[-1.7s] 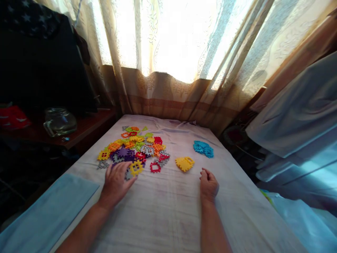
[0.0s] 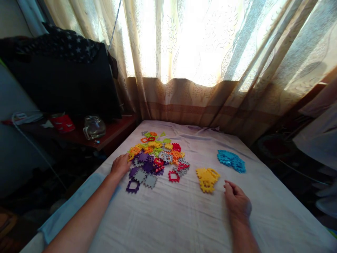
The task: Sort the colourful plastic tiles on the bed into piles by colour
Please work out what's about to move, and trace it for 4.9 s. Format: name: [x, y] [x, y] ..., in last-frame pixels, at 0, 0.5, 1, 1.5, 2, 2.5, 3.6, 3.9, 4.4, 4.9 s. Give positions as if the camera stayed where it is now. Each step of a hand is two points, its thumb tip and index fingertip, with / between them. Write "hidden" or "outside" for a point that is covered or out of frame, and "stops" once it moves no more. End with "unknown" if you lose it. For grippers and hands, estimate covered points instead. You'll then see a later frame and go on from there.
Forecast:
yellow window tile: [130, 157] [173, 166] [214, 183] [220, 190] stops
yellow perforated tile: hidden hidden hidden hidden hidden [156, 164] [215, 174] [215, 174] hidden hidden
left hand: [129, 161]/[129, 155] [163, 168]/[170, 161] [204, 182]/[206, 170] [162, 176]/[161, 163] [152, 172]/[152, 168] [150, 174]/[151, 169] [159, 174]/[159, 170] [156, 170]/[157, 167] [152, 166]/[153, 163] [152, 167]/[154, 164]
right hand: [227, 184]/[225, 182] [227, 182]/[224, 182] [228, 182]/[223, 179] [226, 182]/[223, 181] [197, 175]/[194, 172] [163, 169]/[162, 167] [211, 172]/[214, 172] [218, 178]/[221, 172] [175, 163]/[174, 161] [172, 162]/[176, 160]

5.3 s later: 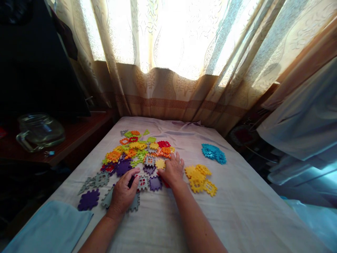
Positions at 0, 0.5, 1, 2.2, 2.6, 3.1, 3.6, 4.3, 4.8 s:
small yellow square tile: [160, 164] [200, 165] [205, 171] hidden hidden hidden hidden hidden hidden
small yellow toothed tile: [172, 150] [172, 150] [172, 150] [190, 154] [207, 175] hidden hidden hidden hidden
small yellow toothed tile: hidden hidden hidden hidden hidden hidden [162, 150] [207, 178] hidden
right hand: [160, 169]/[164, 164] [199, 167]/[203, 167] [180, 157]/[179, 150] [192, 159]/[192, 155] [212, 176]/[210, 173] [163, 155]/[160, 155] [159, 157]/[165, 154] [206, 174]/[211, 170] [176, 156]/[175, 153]

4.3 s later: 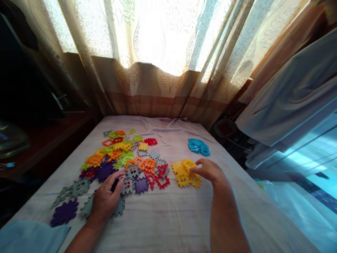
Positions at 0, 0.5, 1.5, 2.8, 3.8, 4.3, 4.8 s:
small yellow square tile: [143, 147] [143, 147] [196, 161] hidden hidden hidden hidden
left hand: [122, 179]/[124, 174] [121, 179]/[123, 175] [121, 180]/[124, 175] [122, 149]/[120, 146] [136, 149]/[136, 147] [125, 150]/[124, 148] [127, 152]/[124, 143]
right hand: [191, 168]/[195, 164] [162, 154]/[161, 151] [193, 163]/[196, 163] [207, 162]/[203, 165] stops

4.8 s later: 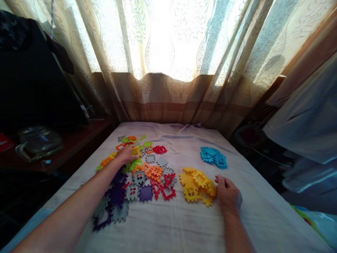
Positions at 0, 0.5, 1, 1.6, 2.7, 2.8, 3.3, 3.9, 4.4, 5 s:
yellow toothed tile: [136, 150] [155, 146] [185, 163] [187, 170] hidden hidden hidden hidden hidden hidden
yellow perforated tile: hidden hidden [140, 155] [142, 155] [184, 169] [184, 169] [184, 169] [184, 169] hidden hidden
yellow triangular tile: hidden hidden hidden hidden hidden hidden [116, 157] [133, 157] [181, 162] [184, 163]
left hand: [137, 157]/[135, 148] [152, 149]/[155, 145] [185, 166]/[188, 160] [143, 158]/[143, 152] [137, 160]/[139, 157] [125, 158]/[128, 154] [138, 172]/[140, 169] [133, 160]/[132, 158] [181, 163]/[178, 163] [134, 158]/[136, 157]

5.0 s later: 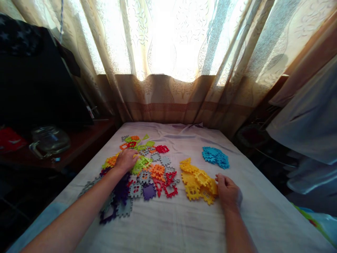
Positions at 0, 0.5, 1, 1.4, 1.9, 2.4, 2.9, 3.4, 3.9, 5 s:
yellow toothed tile: hidden hidden [136, 157] [142, 150] [196, 163] hidden hidden hidden hidden hidden
small yellow toothed tile: hidden hidden hidden hidden hidden hidden hidden [161, 151] [191, 165] hidden
yellow square tile: hidden hidden hidden hidden hidden hidden hidden [124, 155] [124, 155] [148, 147]
left hand: [137, 157]/[139, 156] [135, 163]/[133, 158] [134, 160]/[133, 158] [141, 151]/[141, 153] [193, 162]/[195, 161] [150, 156]/[152, 157] [140, 158]/[140, 158] [158, 152]/[156, 154] [191, 165]/[191, 163] [148, 152]/[147, 144]

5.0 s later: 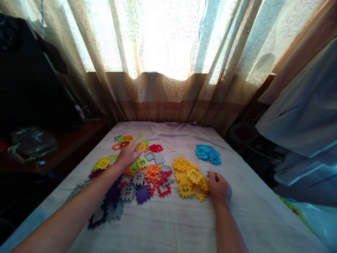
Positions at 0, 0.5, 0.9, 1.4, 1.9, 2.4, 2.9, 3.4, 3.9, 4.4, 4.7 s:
yellow square tile: [141, 147] [187, 163] [183, 162] hidden hidden hidden hidden hidden hidden hidden hidden
yellow window tile: [103, 163] [103, 163] [103, 163] [109, 160] [139, 154] [184, 159] [183, 159] [183, 159] [183, 159] hidden hidden
yellow perforated tile: hidden hidden hidden hidden [105, 161] [105, 161] [106, 160] [107, 159] [117, 154] [185, 159] [184, 158]
left hand: [141, 152]/[141, 143] [188, 168]/[187, 156] [127, 157]/[130, 153] [111, 164]/[105, 161] [140, 158]/[139, 149] [182, 165]/[180, 155] [120, 160]/[121, 157] [109, 160]/[108, 156] [118, 148]/[118, 148] [185, 161]/[185, 157] [156, 164]/[157, 161]

